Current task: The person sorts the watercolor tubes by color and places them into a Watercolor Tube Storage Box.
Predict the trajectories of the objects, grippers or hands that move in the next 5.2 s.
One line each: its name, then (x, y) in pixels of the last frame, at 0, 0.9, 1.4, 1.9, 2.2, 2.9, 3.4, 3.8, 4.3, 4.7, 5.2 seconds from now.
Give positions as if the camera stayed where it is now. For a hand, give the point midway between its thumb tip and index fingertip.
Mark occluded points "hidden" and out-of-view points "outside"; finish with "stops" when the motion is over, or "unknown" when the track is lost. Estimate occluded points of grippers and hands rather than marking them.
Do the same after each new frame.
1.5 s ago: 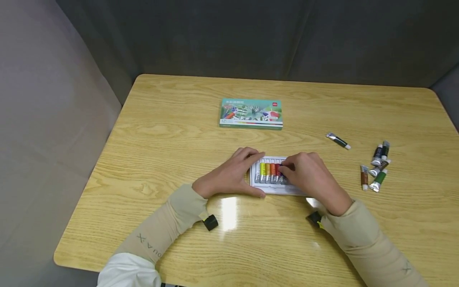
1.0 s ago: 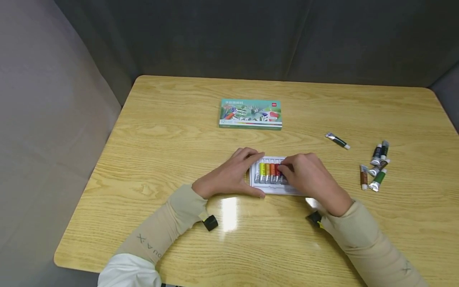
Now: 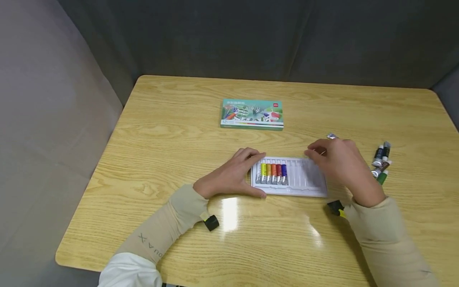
dark navy paint tube: (378, 156) (378, 156) (378, 156) (378, 158) (377, 156) (370, 154) (363, 153) (361, 152) (351, 151) (343, 151) (324, 155)
right hand: (311, 152) (351, 140) (374, 140) (384, 145) (384, 149) (373, 148) (365, 148) (361, 146) (352, 145) (343, 145) (323, 150)

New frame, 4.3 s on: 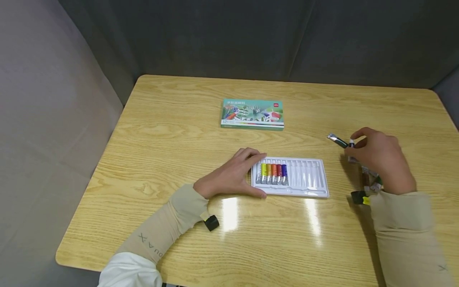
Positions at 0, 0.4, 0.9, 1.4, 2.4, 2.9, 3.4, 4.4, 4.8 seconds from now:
dark navy paint tube: (351, 151) (344, 152) (324, 155) (304, 161) (290, 171) stops
right hand: (352, 145) (343, 146) (324, 151) (306, 156) (292, 166) stops

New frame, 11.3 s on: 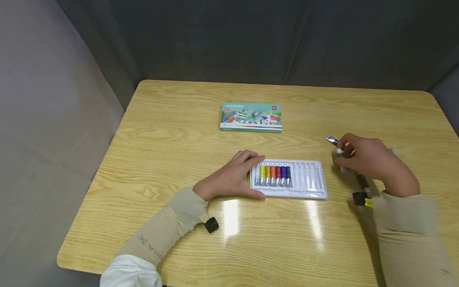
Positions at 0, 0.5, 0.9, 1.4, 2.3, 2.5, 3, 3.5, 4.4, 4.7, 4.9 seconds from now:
green paint tube: (341, 159) (322, 160) (308, 163) (295, 170) (294, 174) stops
right hand: (341, 156) (322, 156) (308, 160) (297, 164) (297, 168) (298, 169) (297, 169) (297, 169) (300, 167) (310, 159) (317, 153)

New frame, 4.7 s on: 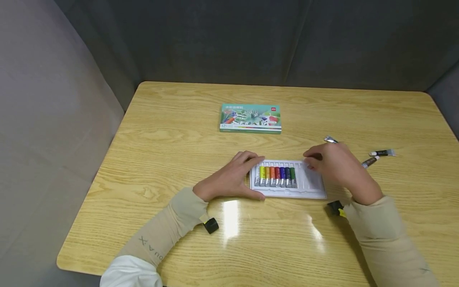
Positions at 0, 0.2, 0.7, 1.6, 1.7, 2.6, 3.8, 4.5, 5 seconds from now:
dark green paint tube: (332, 140) (332, 140) (332, 140) (332, 140) (332, 140) (339, 143) (339, 148) (333, 148) (335, 150)
right hand: (309, 159) (317, 154) (333, 145) (350, 142) (348, 143) (343, 146) (342, 147) (343, 149) (335, 150)

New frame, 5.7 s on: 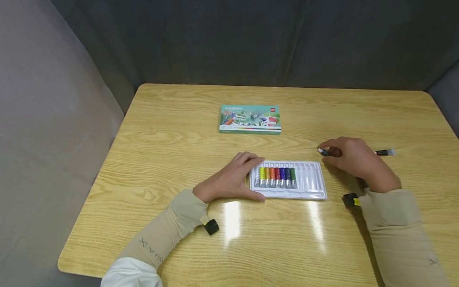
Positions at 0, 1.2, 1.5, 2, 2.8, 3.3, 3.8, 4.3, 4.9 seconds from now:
dark green paint tube: (328, 154) (311, 160) (305, 162) (298, 171) (298, 174) stops
right hand: (326, 153) (310, 156) (305, 160) (300, 166) (300, 170) stops

